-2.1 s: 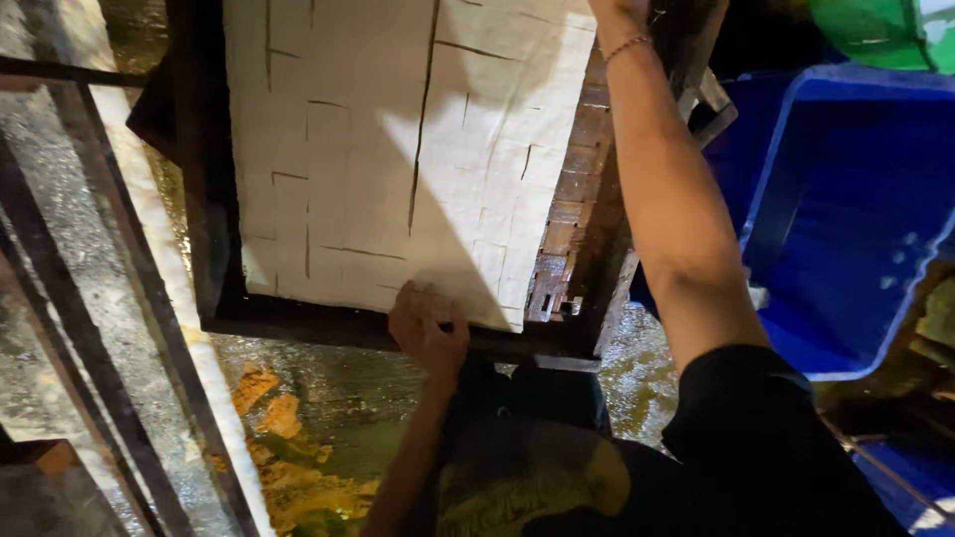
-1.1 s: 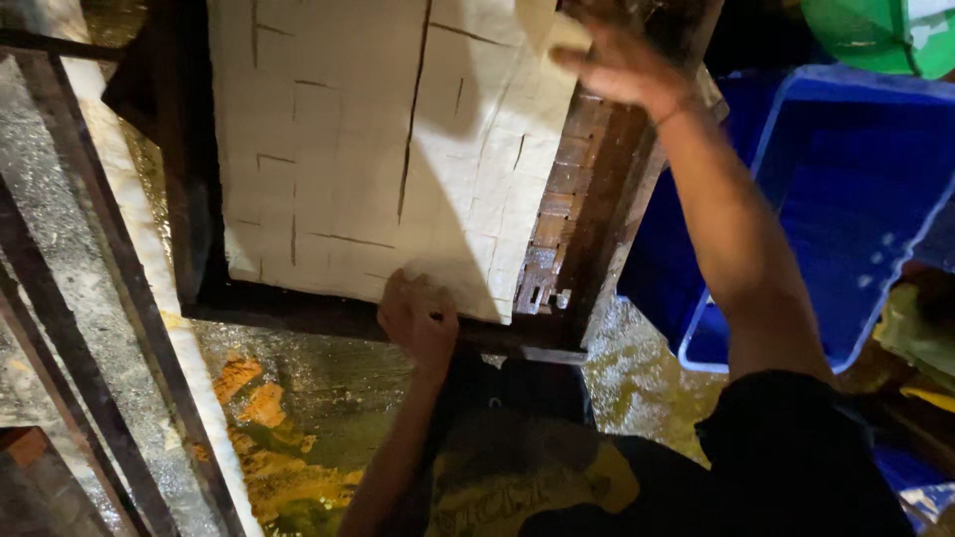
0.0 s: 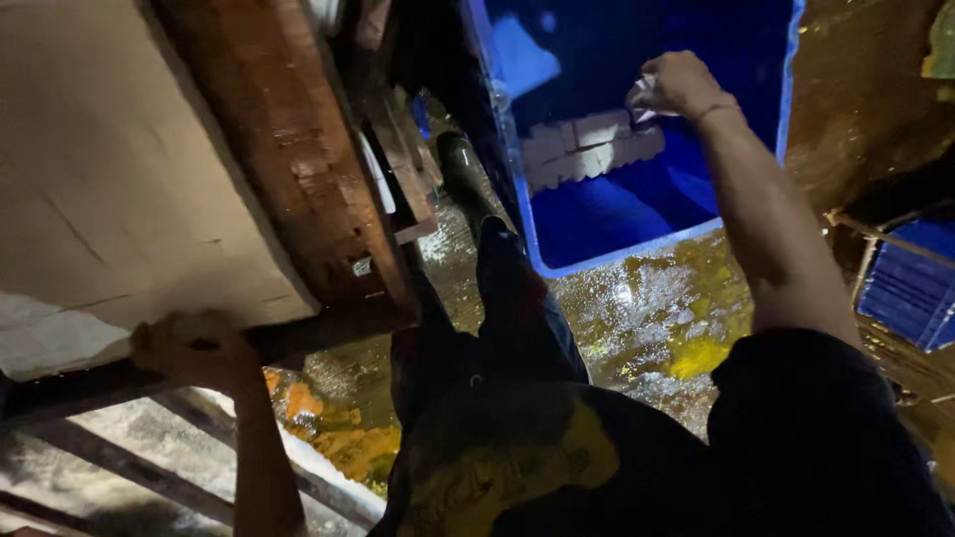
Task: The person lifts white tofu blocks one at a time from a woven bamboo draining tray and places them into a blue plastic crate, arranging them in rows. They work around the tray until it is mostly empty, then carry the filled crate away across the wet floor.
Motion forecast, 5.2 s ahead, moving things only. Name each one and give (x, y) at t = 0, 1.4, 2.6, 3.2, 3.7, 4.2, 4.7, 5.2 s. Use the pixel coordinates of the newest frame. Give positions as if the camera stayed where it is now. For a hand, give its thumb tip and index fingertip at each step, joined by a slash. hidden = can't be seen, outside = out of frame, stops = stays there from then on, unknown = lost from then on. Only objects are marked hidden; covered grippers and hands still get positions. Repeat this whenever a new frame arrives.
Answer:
stack of white tofu blocks: hidden outside (254, 136) (211, 258) (224, 280) (218, 294) (310, 267) (467, 251)
stack of white tofu blocks: hidden hidden hidden (272, 165) (295, 196) (301, 240) (566, 141) (523, 132)
left hand: (189, 312)/(164, 307) (253, 289)/(220, 286) (179, 197)/(187, 156) (171, 262)/(170, 226) (178, 286)/(188, 250) (184, 299)/(182, 262) (264, 253)/(286, 227) (434, 245)/(446, 205)
right hand: (621, 98)/(631, 74) (144, 5)/outside (263, 157)/(247, 90) (262, 172)/(253, 129) (293, 220)/(281, 164) (320, 265)/(285, 228) (543, 160)/(547, 107) (490, 121)/(489, 78)

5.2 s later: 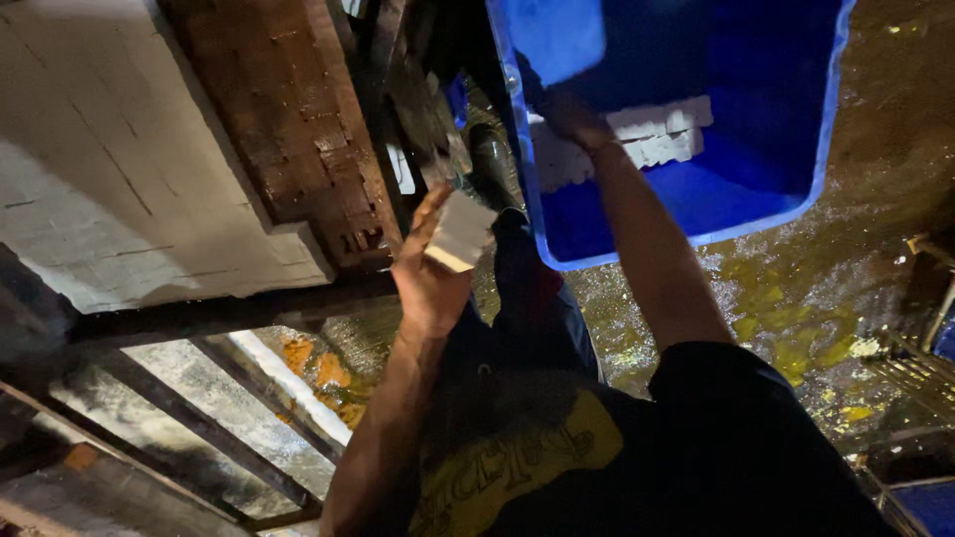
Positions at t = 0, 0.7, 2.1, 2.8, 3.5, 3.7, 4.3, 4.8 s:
stack of white tofu blocks: (461, 231) (567, 105) hidden hidden hidden hidden hidden hidden
stack of white tofu blocks: hidden hidden outside outside (121, 74) (127, 135) (188, 200) (188, 216)
stack of white tofu blocks: hidden hidden hidden hidden hidden outside (208, 57) (246, 103)
left hand: (427, 221)/(445, 185) (513, 156)/(517, 118) (256, 256)/(227, 248) (258, 254)/(238, 249) (37, 67)/(44, 16) (71, 133)/(63, 78) (145, 201)/(154, 163) (143, 217)/(156, 180)
right hand: (510, 107)/(512, 63) (543, 96)/(550, 63) outside outside outside outside (190, 78)/(160, 11) (251, 138)/(208, 46)

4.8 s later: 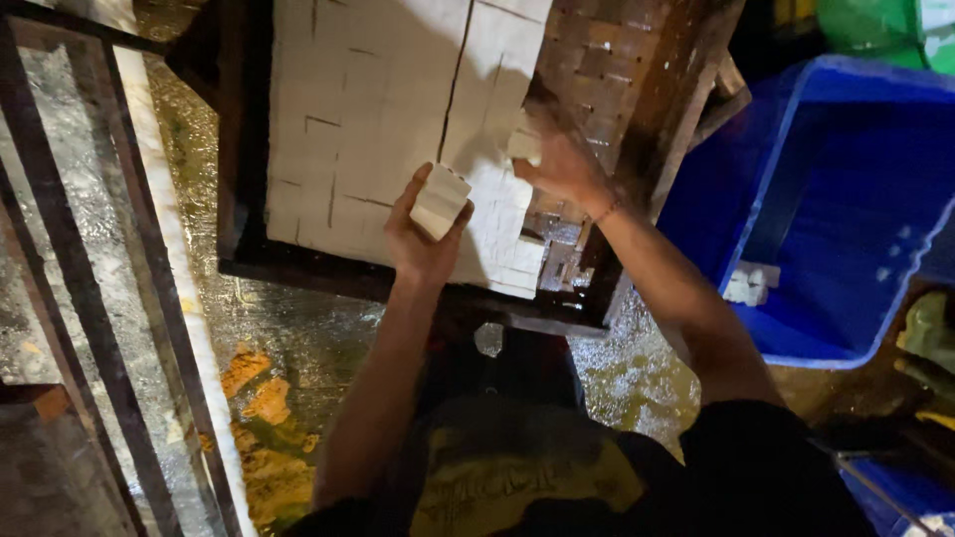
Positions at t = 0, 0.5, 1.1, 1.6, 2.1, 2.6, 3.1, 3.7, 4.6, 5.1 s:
stack of white tofu blocks: (440, 201) (490, 225) (669, 291) (768, 262) (759, 265) hidden hidden hidden hidden hidden
stack of white tofu blocks: (525, 142) (694, 204) (714, 255) hidden hidden hidden hidden hidden hidden hidden
stack of white tofu blocks: hidden (516, 177) (516, 177) (516, 177) (516, 177) (516, 177) (518, 179) (650, 236) hidden hidden
left hand: (409, 186)/(430, 162) (466, 207)/(492, 186) (663, 279)/(669, 253) (773, 232)/(740, 228) (679, 299)/(675, 282) (424, 246)/(394, 229) (434, 246)/(411, 230) (416, 248)/(396, 236) (378, 259)/(361, 243) (420, 252)/(399, 238)
right hand: (512, 166)/(528, 95) (698, 228)/(699, 173) (712, 227)/(713, 229) (767, 269)/(763, 243) (754, 236)/(766, 229) (531, 160)/(542, 128) (501, 181)/(507, 147) (648, 239)/(656, 205) (796, 206)/(795, 194) unknown

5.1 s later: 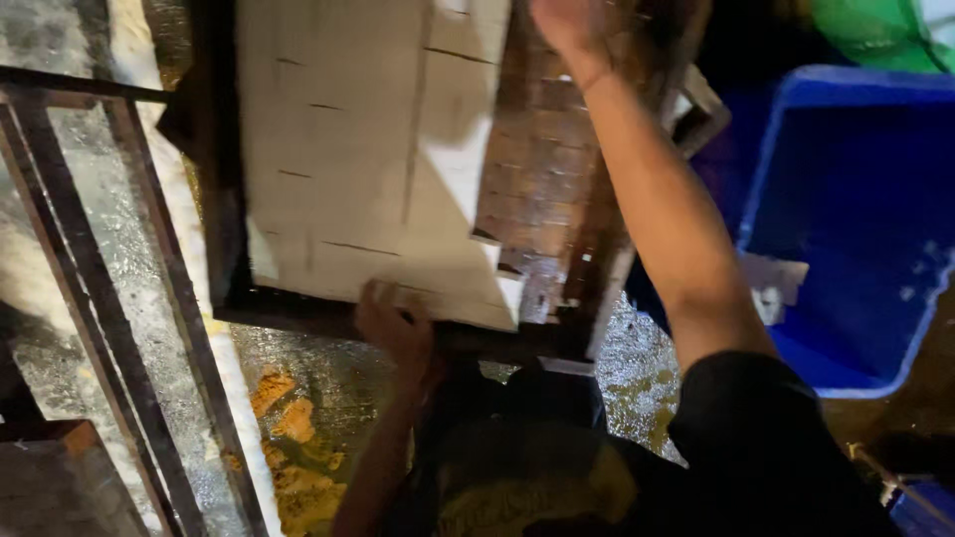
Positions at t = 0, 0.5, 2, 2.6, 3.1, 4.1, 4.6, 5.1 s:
stack of white tofu blocks: hidden outside (409, 186) (398, 231) (394, 248) (627, 309) (742, 274) (689, 244)
stack of white tofu blocks: hidden hidden (490, 86) (490, 124) (474, 174) (674, 245) hidden hidden
left hand: (408, 289)/(385, 277) (435, 297)/(415, 286) (378, 168)/(386, 137) (366, 220)/(387, 194) (365, 237)/(382, 212) (617, 300)/(620, 272) (709, 239)/(702, 238) (697, 299)/(677, 264)

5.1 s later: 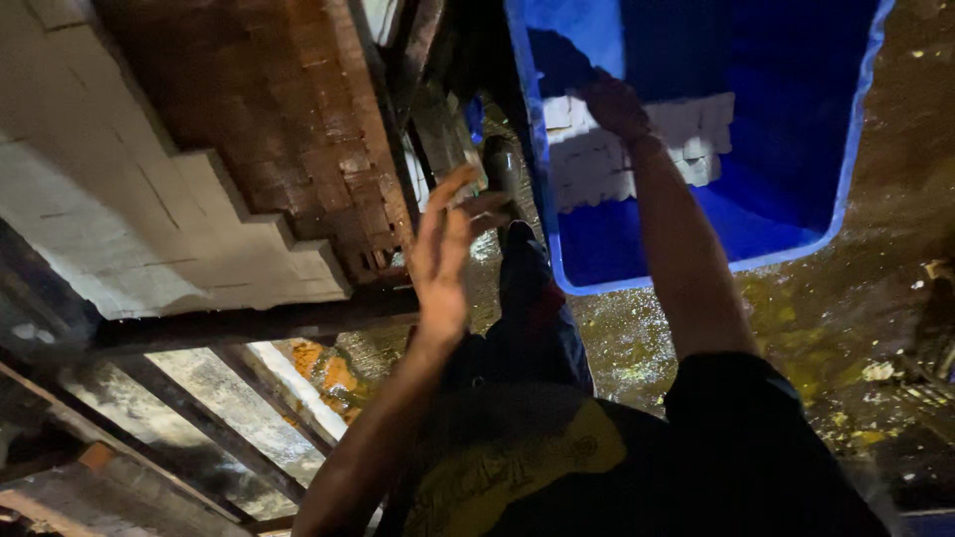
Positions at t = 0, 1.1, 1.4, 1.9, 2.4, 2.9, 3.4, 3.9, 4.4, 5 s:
stack of white tofu blocks: (209, 185) (220, 201) (245, 201) (263, 234) (205, 296) (204, 305) (195, 312) (194, 316) (273, 276) (523, 208)
stack of white tofu blocks: hidden hidden hidden hidden hidden (305, 232) (268, 248) (300, 245) (533, 169) (648, 89)
left hand: (458, 219)/(463, 169) (210, 260)/(169, 254) (212, 258)/(173, 256) (191, 269)/(159, 267) (206, 260)/(215, 234) (204, 276)/(211, 245) (194, 291)/(201, 261) (193, 303)/(200, 270) (247, 264)/(266, 226) (493, 197)/(521, 165)
right hand: (557, 73)/(557, 42) (244, 185)/(235, 151) (276, 202)/(265, 152) (311, 239)/(279, 189) (304, 210)/(273, 181) (317, 247)/(316, 201) (266, 283)/(284, 232) (304, 276)/(279, 224) (519, 182)/(526, 119) (627, 58)/(638, 51)

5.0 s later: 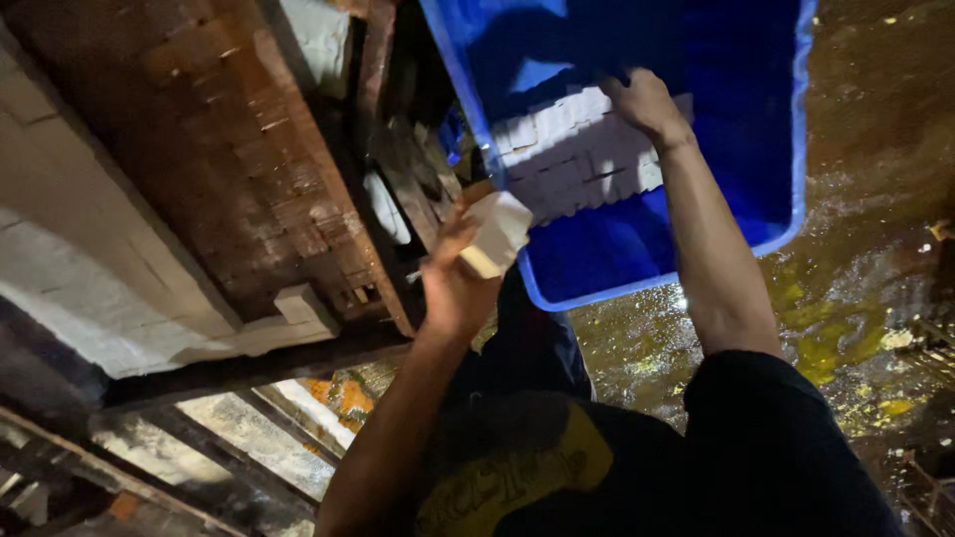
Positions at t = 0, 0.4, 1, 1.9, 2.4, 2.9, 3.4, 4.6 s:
stack of white tofu blocks: (495, 233) (636, 79) hidden hidden hidden hidden hidden hidden
stack of white tofu blocks: (303, 313) (303, 313) (303, 313) (351, 304) (329, 296) (612, 100) (667, 85) hidden
left hand: (469, 223)/(494, 188) (567, 84)/(545, 82) (333, 342)/(334, 296) (236, 305)/(206, 304) (241, 304)/(214, 300) (230, 315)/(213, 318) (223, 337)/(188, 343) unknown
right hand: (587, 72)/(598, 62) (617, 114)/(623, 68) (658, 23)/outside (362, 291)/(362, 265) (340, 299)/(346, 263) (615, 96)/(617, 58) (640, 98)/(654, 77) unknown

